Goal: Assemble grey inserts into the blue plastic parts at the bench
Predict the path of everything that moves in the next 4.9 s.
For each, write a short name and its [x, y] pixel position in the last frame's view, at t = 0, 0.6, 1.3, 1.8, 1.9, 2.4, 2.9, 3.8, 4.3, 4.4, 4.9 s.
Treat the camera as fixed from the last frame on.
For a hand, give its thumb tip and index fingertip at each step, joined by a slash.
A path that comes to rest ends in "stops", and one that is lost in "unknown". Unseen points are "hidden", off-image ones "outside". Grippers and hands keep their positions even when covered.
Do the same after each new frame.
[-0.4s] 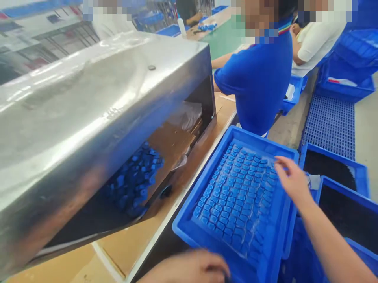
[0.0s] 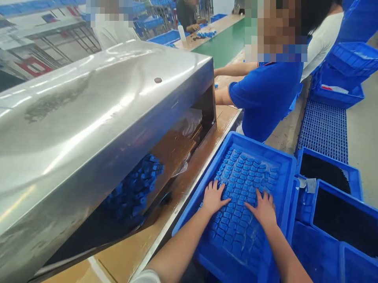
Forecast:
handful of blue plastic parts: hidden hidden hidden hidden hidden hidden [220, 191] [194, 146] [189, 125] stops
handful of blue plastic parts: hidden hidden hidden hidden hidden hidden hidden [235, 200] [234, 200] [237, 201] [208, 153]
left hand: [229, 201]/[224, 184] [230, 205]/[227, 187] [222, 200]/[227, 193] [224, 194]/[224, 187] [224, 194]/[224, 189] [224, 193]/[225, 187] [223, 197]/[225, 192] [185, 134]/[191, 138] [227, 212]/[228, 197] [225, 229]/[224, 205] [230, 238]/[232, 209]
right hand: [247, 201]/[257, 190] [242, 203]/[255, 188] [237, 203]/[245, 192] [233, 203]/[239, 187] [234, 202]/[239, 188] [235, 204]/[236, 191] [232, 205]/[237, 194] [227, 202]/[235, 194] [231, 203]/[231, 195] [234, 201]/[235, 196] [205, 143]/[207, 143]

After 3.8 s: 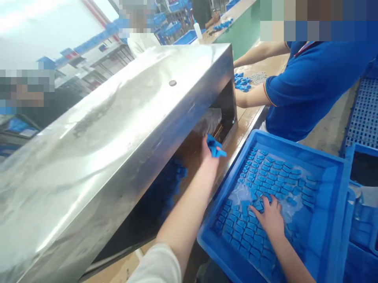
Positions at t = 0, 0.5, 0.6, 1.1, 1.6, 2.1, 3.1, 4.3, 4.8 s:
handful of blue plastic parts: [215, 146] [210, 125] [210, 125] [210, 125] [210, 125] [210, 125] [210, 125] [210, 125] hidden
handful of blue plastic parts: [262, 204] [260, 205] [263, 205] [230, 154] hidden hidden hidden hidden hidden
handful of blue plastic parts: hidden hidden hidden hidden hidden hidden [253, 219] [245, 208] [204, 128]
handful of blue plastic parts: hidden hidden hidden hidden hidden hidden [273, 229] [297, 238] [273, 214]
left hand: [206, 134]/[212, 138] [253, 218]/[254, 201] [251, 234]/[249, 209] [258, 246]/[258, 214] [258, 252]/[260, 219] [251, 247]/[258, 221] [249, 242]/[260, 229] [249, 200]/[247, 195] [201, 145]/[197, 138]
right hand: [252, 205]/[261, 197] [257, 207]/[256, 198] [260, 205]/[262, 199] [227, 145]/[229, 144] [265, 145]/[265, 140] [275, 255]/[271, 223] [279, 262]/[264, 230] [290, 240]/[289, 229] [271, 216]/[275, 208]

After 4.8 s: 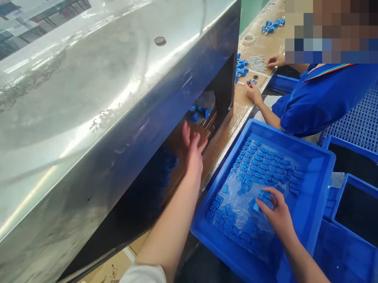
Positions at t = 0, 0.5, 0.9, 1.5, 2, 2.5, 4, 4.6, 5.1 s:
handful of blue plastic parts: hidden hidden hidden [269, 178] [272, 178] [272, 177] [209, 106] hidden hidden
left hand: [196, 133]/[190, 125] [241, 217]/[242, 200] [245, 195]/[246, 178] [254, 184]/[258, 168] [259, 181]/[262, 169] [259, 181]/[262, 169] unknown

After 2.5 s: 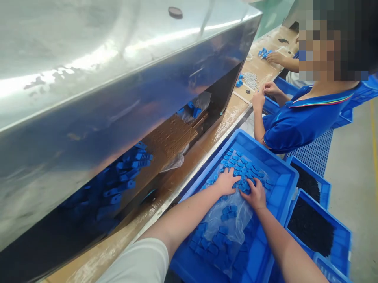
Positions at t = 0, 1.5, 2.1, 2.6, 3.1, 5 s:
handful of blue plastic parts: [247, 187] [205, 107] hidden hidden hidden hidden
right hand: [241, 189]/[246, 180] [234, 107]/[224, 104] [254, 196]/[260, 189] [236, 180]/[242, 165] [239, 178]/[243, 163] [243, 139]/[236, 133]

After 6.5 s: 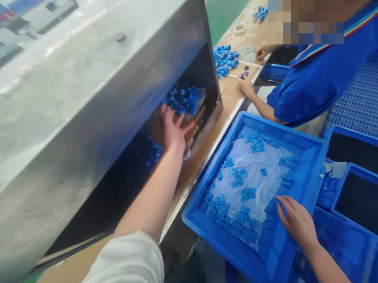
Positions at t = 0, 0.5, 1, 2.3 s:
handful of blue plastic parts: [235, 173] [238, 173] [237, 175] [163, 123]
left hand: [186, 121]/[186, 113] [239, 175]/[238, 165] [238, 172]/[237, 165] [168, 118]/[164, 114]
right hand: [278, 207]/[276, 198] [263, 173]/[261, 167] [239, 196]/[237, 191] [244, 186]/[242, 180]

